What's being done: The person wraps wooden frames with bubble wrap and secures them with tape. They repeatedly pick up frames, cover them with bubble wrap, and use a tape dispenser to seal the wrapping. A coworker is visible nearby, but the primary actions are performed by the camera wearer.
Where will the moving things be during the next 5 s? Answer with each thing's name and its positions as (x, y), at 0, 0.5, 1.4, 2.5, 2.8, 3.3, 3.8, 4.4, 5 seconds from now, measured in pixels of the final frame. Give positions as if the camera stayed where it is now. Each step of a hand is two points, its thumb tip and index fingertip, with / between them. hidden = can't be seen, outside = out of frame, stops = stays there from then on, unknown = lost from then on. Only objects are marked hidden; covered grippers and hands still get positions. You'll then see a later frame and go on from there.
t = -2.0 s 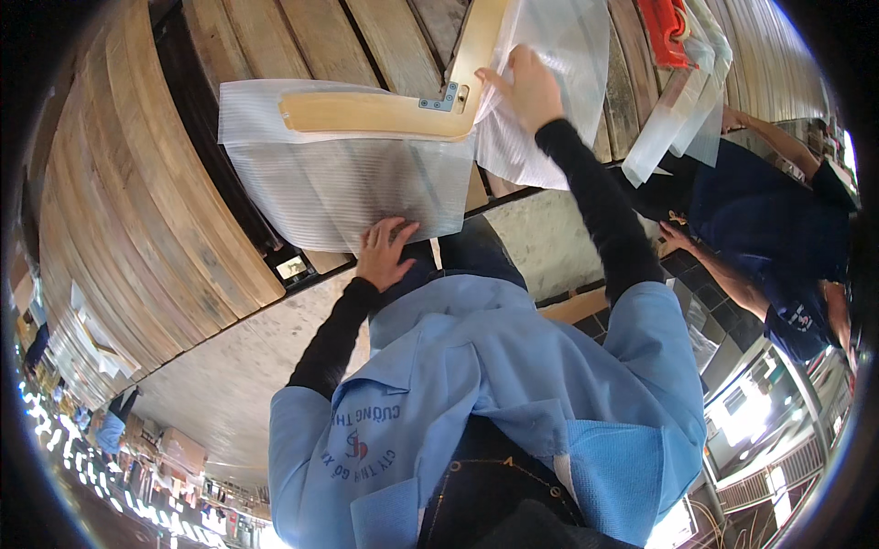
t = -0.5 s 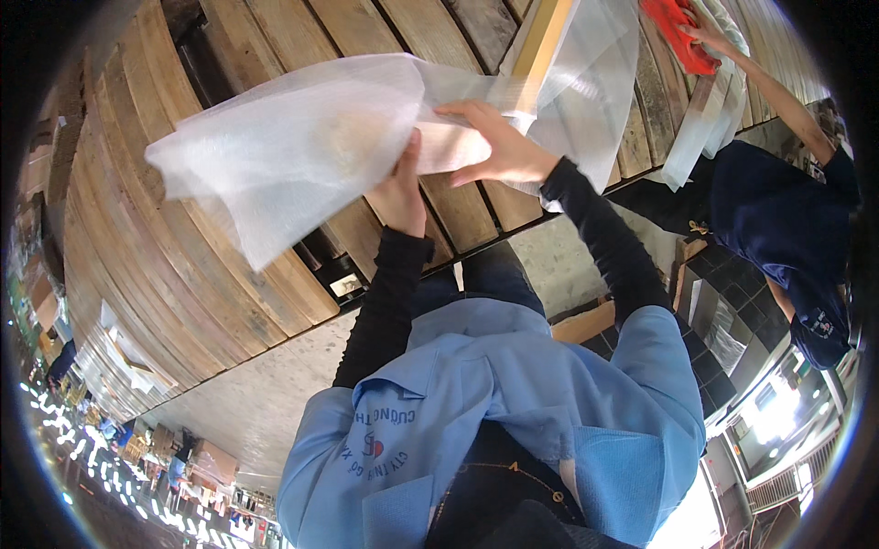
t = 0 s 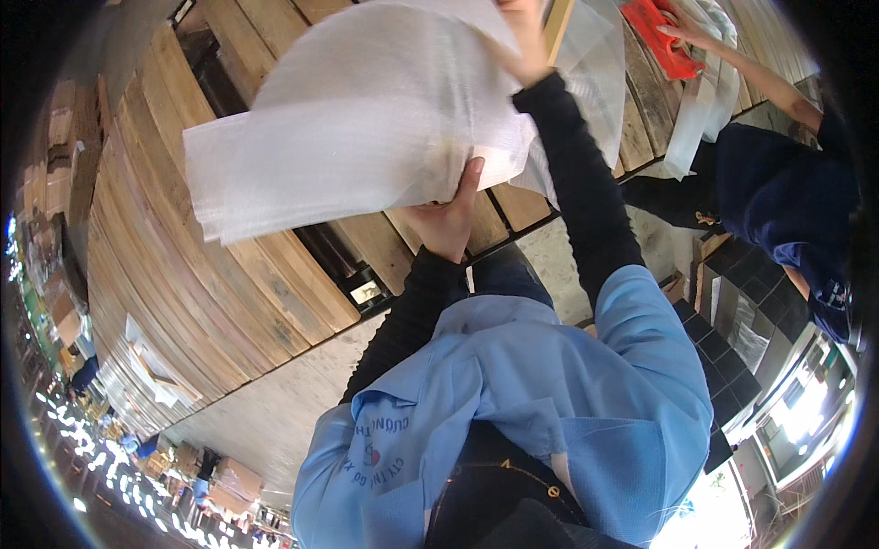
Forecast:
L-shaped wooden frame: (529, 110) (534, 101) (556, 107) (529, 80) (565, 31) (570, 83) (565, 69) (564, 91) (548, 98)
bubble wrap sheet: (357, 137) (353, 139) (480, 217) (366, 93) (429, 73) (644, 199) (635, 132) (495, 193) (433, 254)
left hand: (472, 158)/(421, 141) (489, 155)/(425, 130) (447, 175)/(444, 155) (378, 136)/(365, 131) (458, 110)/(447, 87) (504, 169)/(507, 152) (566, 210)/(570, 186) (523, 121)/(538, 130) (499, 214)/(488, 151)
right hand: (441, 4)/outside (461, 198)/(490, 124) (568, 197)/(529, 130) (444, 134)/(455, 86) (510, 149)/(532, 94) (549, 173)/(577, 121) (559, 179)/(578, 134) (555, 182)/(554, 128) (665, 116)/(659, 117)

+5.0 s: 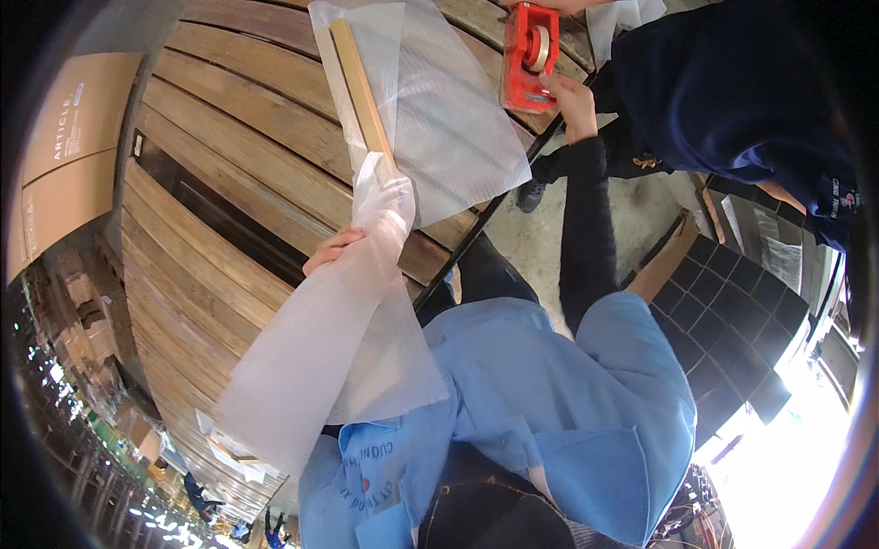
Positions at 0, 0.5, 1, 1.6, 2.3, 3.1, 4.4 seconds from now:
L-shaped wooden frame: (382, 162) (389, 176) (361, 187) (340, 229) (363, 216) (358, 205) (316, 212)
bubble wrap sheet: (336, 336) (261, 307) (174, 217) (153, 271) (258, 280) (245, 294) (243, 271)
bubble wrap sheet: (433, 117) (433, 117) (433, 117) (433, 117) (416, 156) (303, 147) (285, 154)
left hand: (387, 280)/(344, 245) (361, 258)/(335, 226) (325, 220)/(281, 187) (309, 267)/(260, 228) (242, 284)/(245, 273) (325, 166)/(324, 151) (289, 181)/(327, 160)
right hand: (539, 79)/(538, 82) (517, 114)/(517, 116) (378, 254)/(379, 238) (341, 257)/(298, 163) (516, 156)/(523, 157) (263, 253)/(267, 226) (289, 158)/(326, 136)

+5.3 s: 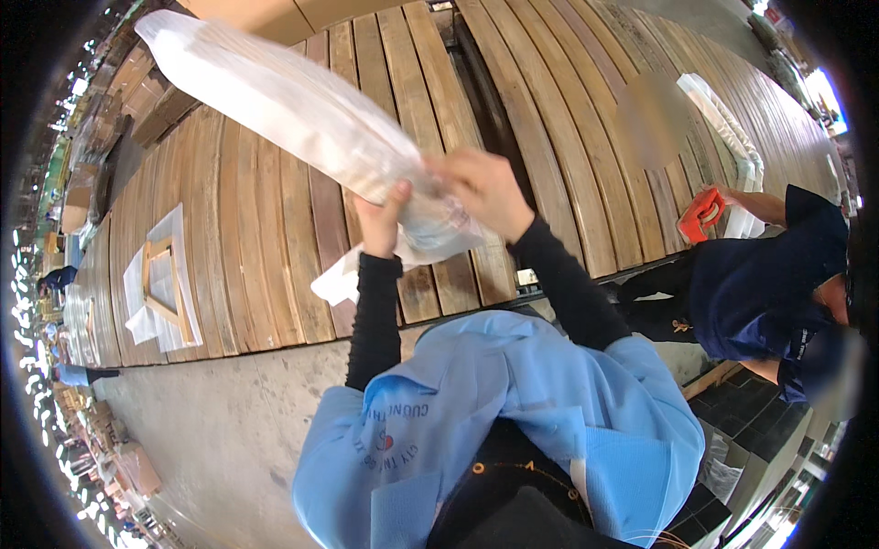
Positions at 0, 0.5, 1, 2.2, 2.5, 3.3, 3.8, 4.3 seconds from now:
L-shaped wooden frame: (398, 192) (449, 208) (453, 196) (473, 205) (483, 210) (474, 165) (476, 156) (475, 144)
bubble wrap sheet: (346, 274) (369, 279) (359, 267) (374, 262) (417, 250) (442, 228) (445, 212) (450, 200)
bubble wrap sheet: (302, 113) (411, 81) (441, 83) (464, 133) (452, 134) (395, 84) (390, 72) (380, 60)
left hand: (414, 176)/(392, 151) (470, 208)/(433, 181) (468, 205)/(440, 184) (472, 231)/(462, 188) (461, 214)/(508, 180) (429, 157)/(448, 115) (422, 145)/(443, 101) (431, 144)/(452, 96)
right hand: (460, 167)/(443, 151) (462, 213)/(472, 205) (455, 229)/(460, 215) (466, 209)/(511, 185) (477, 214)/(516, 190) (631, 198)/(626, 199) (565, 156)/(555, 161) (454, 157)/(475, 188)

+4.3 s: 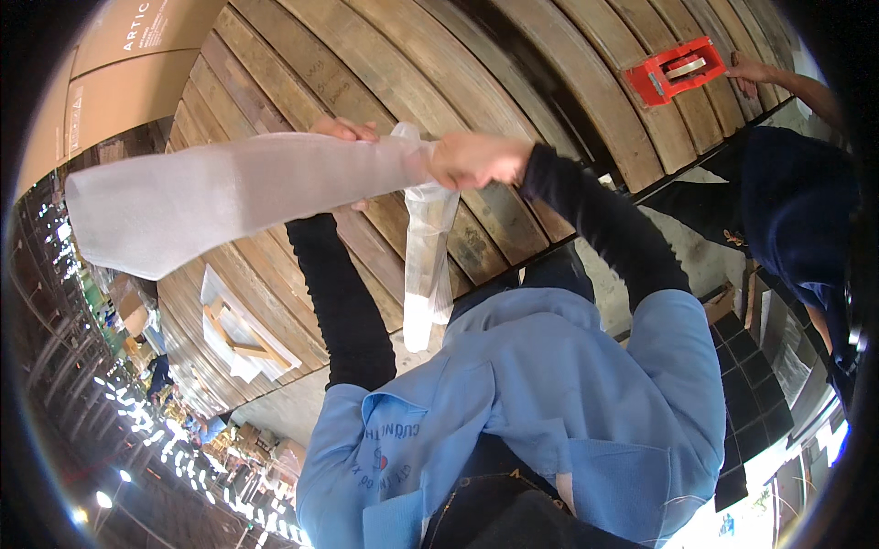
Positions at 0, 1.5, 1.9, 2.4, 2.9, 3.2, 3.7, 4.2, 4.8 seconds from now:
L-shaped wooden frame: (419, 172) (365, 245) (397, 203) (412, 180) (433, 182) (429, 185) (433, 180) (430, 188) (432, 189)
bubble wrap sheet: (426, 274) (415, 320) (418, 286) (417, 273) (427, 262) stops
bubble wrap sheet: (233, 192) (342, 204) (340, 173) (334, 149) (350, 143) (341, 146) (340, 143) stops
left hand: (369, 205)/(348, 136) (248, 220)/(284, 178) (298, 173)/(307, 153) (418, 152)/(408, 127) (446, 169)/(438, 157) (441, 172)/(437, 159) (435, 189)/(444, 164) (427, 185)/(441, 166) (418, 175)/(442, 160)
right hand: (408, 187)/(453, 200) (395, 198)/(378, 180) (426, 215)/(420, 184) (418, 214)/(441, 162) (703, 76)/(699, 86) (677, 67)/(675, 69) (480, 126)/(475, 137) (469, 153)/(464, 171) (441, 165)/(446, 197)

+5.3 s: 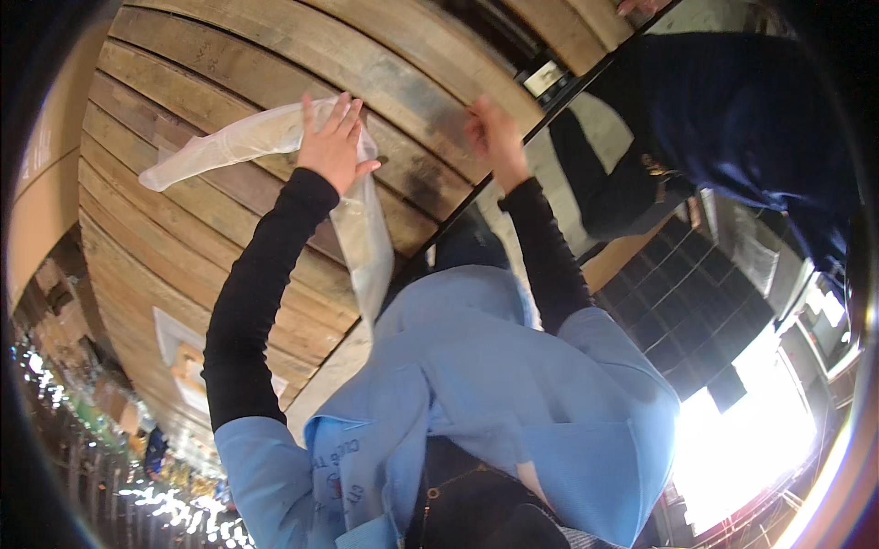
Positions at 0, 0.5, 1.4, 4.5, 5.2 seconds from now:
L-shaped wooden frame: (350, 151) (320, 133) (320, 133) hidden hidden
bubble wrap sheet: (254, 137) (227, 140) (227, 140) hidden hidden
red tape dispenser: hidden outside (244, 339) (221, 342) (221, 342)
L-shaped wooden frame with black bracket: (186, 366) (186, 366) (186, 366) (186, 366) (207, 366)
left hand: (375, 155)/(368, 111) (325, 327)/(313, 318) (366, 538)/(363, 542) (274, 546)/outside (241, 392)/(226, 385)
right hand: (490, 96)/(475, 123) outside (257, 330)/(252, 305) unknown

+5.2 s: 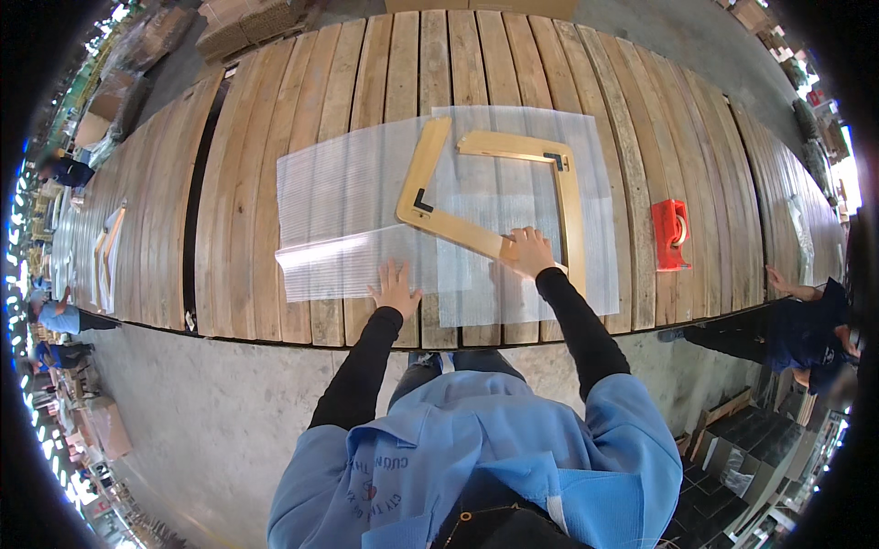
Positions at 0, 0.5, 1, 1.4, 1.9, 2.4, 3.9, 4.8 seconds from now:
L-shaped wooden frame with black bracket: (419, 215) (414, 212) (394, 25) (409, 106) (402, 92) stops
L-shaped wooden frame with metal bracket: (564, 162) (564, 162) (564, 162) (569, 179) (547, 162) (376, 279) (592, 375) (605, 370)
bubble wrap sheet: (357, 213) (357, 213) (357, 213) (357, 213) (357, 213) (357, 213) (344, 225) (429, 267)
left hand: (417, 294)/(403, 263) (439, 277)/(422, 260) (400, 88)/(386, 72) (359, 109)/(370, 90) (402, 123)/(392, 91) (336, 252)/(361, 224) (415, 273)/(404, 245) (510, 326)/(509, 306)
right hand: (503, 258)/(516, 233) (521, 265)/(524, 238) (455, 159)/(463, 144) (565, 226)/(588, 213) (559, 219)/(577, 214) (527, 342)/(506, 344) (695, 330)/(682, 320) (701, 302)/(683, 296)

